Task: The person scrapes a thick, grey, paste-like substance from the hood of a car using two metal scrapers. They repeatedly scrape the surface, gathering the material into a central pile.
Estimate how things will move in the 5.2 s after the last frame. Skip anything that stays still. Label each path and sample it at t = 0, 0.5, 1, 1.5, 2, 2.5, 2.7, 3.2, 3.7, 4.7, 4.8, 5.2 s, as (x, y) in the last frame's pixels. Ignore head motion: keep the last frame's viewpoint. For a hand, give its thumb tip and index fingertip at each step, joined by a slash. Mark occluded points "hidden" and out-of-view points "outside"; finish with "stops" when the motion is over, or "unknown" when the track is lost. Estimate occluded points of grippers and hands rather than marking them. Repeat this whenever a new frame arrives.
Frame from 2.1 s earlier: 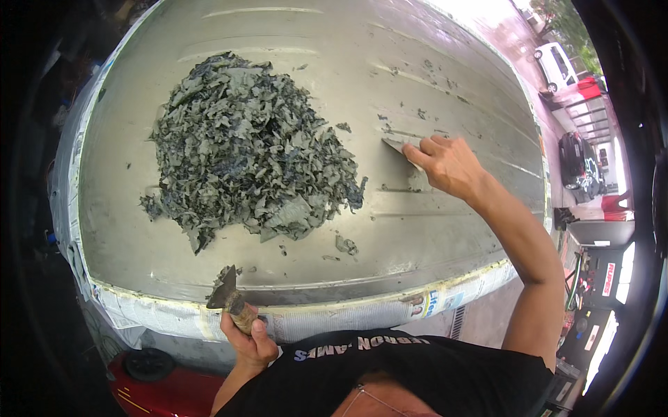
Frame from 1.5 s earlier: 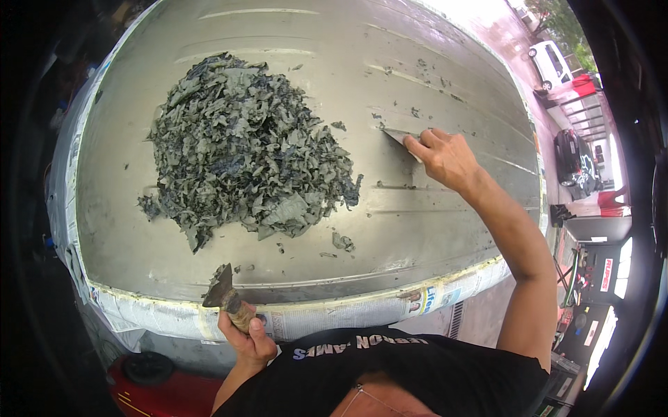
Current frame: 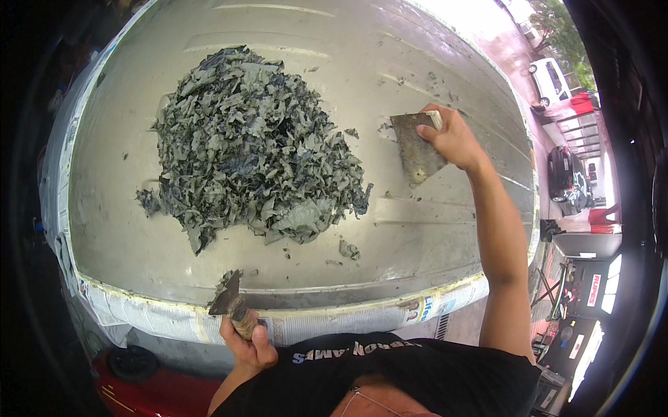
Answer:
wide metal scraper with white grip: (420, 146) (421, 150) (420, 155) (418, 150) (409, 158) (413, 151) (406, 154) (452, 150) (482, 220) (418, 142) (415, 135) (448, 145)
narrow wooden-handled scraper: (235, 305) (234, 305) (235, 304) (232, 301) (231, 304) (231, 304) (232, 300) (229, 298) (225, 281) (220, 281) (215, 282) (221, 288)
left hand: (256, 331)/(227, 304) (257, 330)/(229, 303) (256, 330)/(230, 303) (256, 330)/(228, 301) (254, 329)/(227, 302) (254, 330)/(226, 301) (255, 329)/(227, 301) (251, 326)/(227, 297) (246, 311)/(224, 286) (241, 309)/(216, 285) (238, 311)/(213, 289) (243, 315)/(220, 291)
right hand: (419, 131)/(419, 126) (425, 135)/(424, 127) (424, 135)/(424, 128) (422, 136)/(423, 124) (413, 141)/(415, 136) (417, 135)/(418, 121) (412, 138)/(414, 129) (457, 133)/(458, 127) (490, 220)/(490, 212) (429, 137)/(439, 118) (428, 131)/(436, 109) (458, 139)/(470, 124)

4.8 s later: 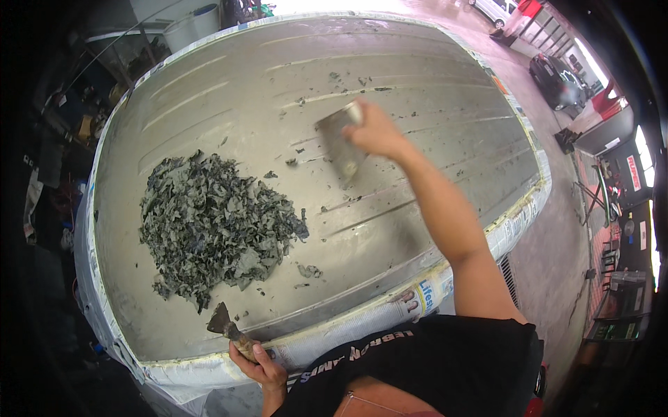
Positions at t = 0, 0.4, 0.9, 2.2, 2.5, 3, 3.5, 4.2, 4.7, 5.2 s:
wide metal scraper with white grip: (341, 141) (384, 128) (385, 142) (395, 140) (392, 141) (390, 137) (391, 142) (341, 184) (441, 163) (387, 208)
narrow wooden-handled scraper: (231, 330) (235, 333) (235, 338) (239, 338) (237, 341) (236, 343) (236, 340) (233, 335) (235, 330) (230, 324)
right hand: (347, 131)/(350, 106) (389, 117)/(395, 96) (391, 128)/(396, 107) (388, 132)/(392, 112) (393, 129)/(395, 109) (388, 125)/(390, 110) (389, 132)/(393, 115) (341, 174)/(351, 146) (448, 155)/(451, 149) (402, 198)/(402, 185)

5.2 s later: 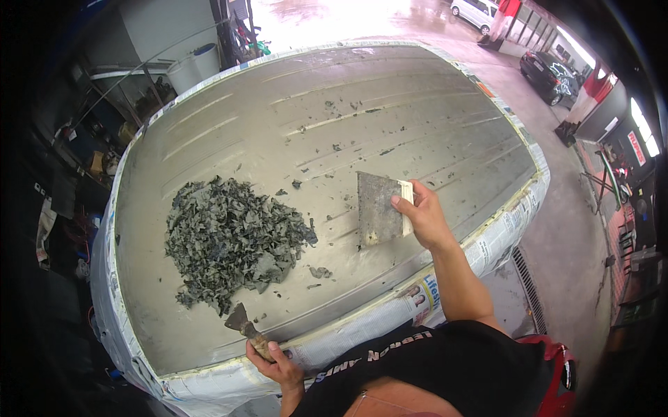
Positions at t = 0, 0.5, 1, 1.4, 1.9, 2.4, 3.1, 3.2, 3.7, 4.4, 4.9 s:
wide metal scraper with white grip: (382, 210) (384, 217) (336, 251) (299, 293) (281, 288) (268, 291) (274, 320) (275, 321) (273, 329) (272, 329) (275, 334)
narrow wooden-handled scraper: (248, 329) (236, 327) (265, 302) (319, 323) (315, 318) (342, 257) (428, 190) (422, 183) (423, 183) (405, 168) (400, 161)
left hand: (269, 345)/(250, 336) (257, 345)/(238, 334) (282, 327)/(258, 306) (296, 312)/(322, 306) (277, 312)/(301, 296) (266, 321)/(280, 296) (277, 343)/(299, 338) (278, 344)/(300, 338) (277, 348)/(299, 342) (277, 348)/(300, 346) (276, 354)/(298, 351)
right hand: (393, 199)/(393, 189) (404, 223)/(406, 201) (360, 259)/(358, 241) (318, 309)/(319, 294) (322, 308)/(313, 293) (356, 271)/(342, 269) (431, 197)/(433, 186) (426, 188)/(428, 179) (428, 188)/(430, 182) (411, 171)/(412, 166) (406, 165)/(409, 162)

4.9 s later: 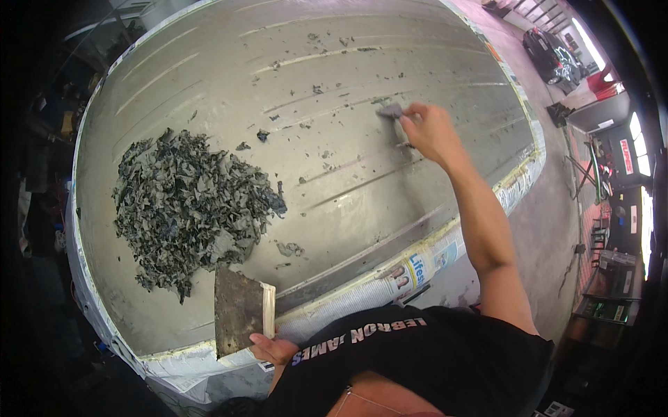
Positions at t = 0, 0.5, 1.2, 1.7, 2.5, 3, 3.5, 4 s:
narrow wooden-handled scraper: (400, 115) (393, 110) (396, 107) (438, 104) (426, 97) (422, 96) (420, 97) (408, 88)
right hand: (407, 121)/(410, 117) (397, 120)/(400, 113) (399, 118)/(402, 113) (441, 112)/(447, 105) (430, 108)/(433, 98) (427, 108)/(431, 96) (425, 110)/(428, 98) (417, 103)/(418, 91)

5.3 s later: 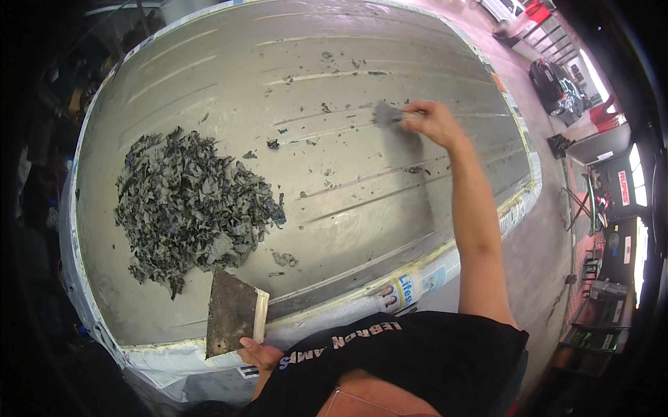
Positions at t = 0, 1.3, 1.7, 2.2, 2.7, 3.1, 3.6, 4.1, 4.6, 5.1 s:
wide metal scraper with white grip: (236, 313) (236, 313) (238, 311) (240, 312) (247, 311) (243, 314) (245, 314) (247, 314) (251, 312) (260, 312)
narrow wooden-handled scraper: (397, 116) (377, 116) (347, 128) (325, 129) (392, 141) (308, 150) (307, 148) (316, 160) (309, 146) (310, 145)
left hand: (238, 338)/(255, 330) (241, 342)/(249, 328) (241, 342)/(254, 328) (245, 343)/(253, 324) (248, 341)/(255, 322) (252, 334)/(241, 321) (255, 334)/(238, 327) (260, 332)/(244, 327) (268, 337)/(255, 334) (259, 338)/(256, 324)
right hand: (405, 126)/(405, 115) (389, 129)/(389, 115) (364, 138)/(363, 122) (338, 141)/(339, 124) (405, 147)/(405, 137) (322, 154)/(320, 140) (324, 151)/(325, 139) (328, 170)/(328, 154) (315, 158)/(318, 148) (314, 155)/(318, 145)

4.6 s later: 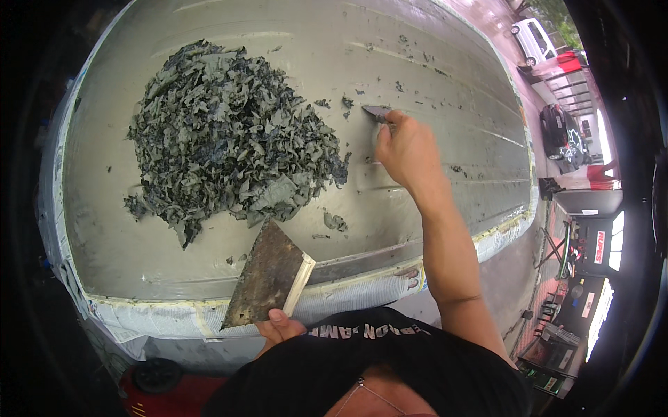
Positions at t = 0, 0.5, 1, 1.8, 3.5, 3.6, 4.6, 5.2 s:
narrow wooden-handled scraper: (383, 116) (385, 115) (378, 122) (382, 120) (388, 96) (389, 99) (382, 93) (368, 90)
left hand: (283, 307)/(271, 302) (270, 307)/(265, 290) (270, 306)/(262, 282) (268, 310)/(260, 287) (268, 313)/(267, 290) (267, 315)/(267, 291) (267, 313)/(267, 295) (269, 312)/(264, 290)
right hand: (388, 129)/(389, 121) (390, 126)/(391, 118) (383, 138)/(385, 130) (388, 135)/(393, 122) (399, 99)/(404, 103) (399, 99)/(405, 105) (396, 92)/(403, 95) (386, 91)/(394, 94)

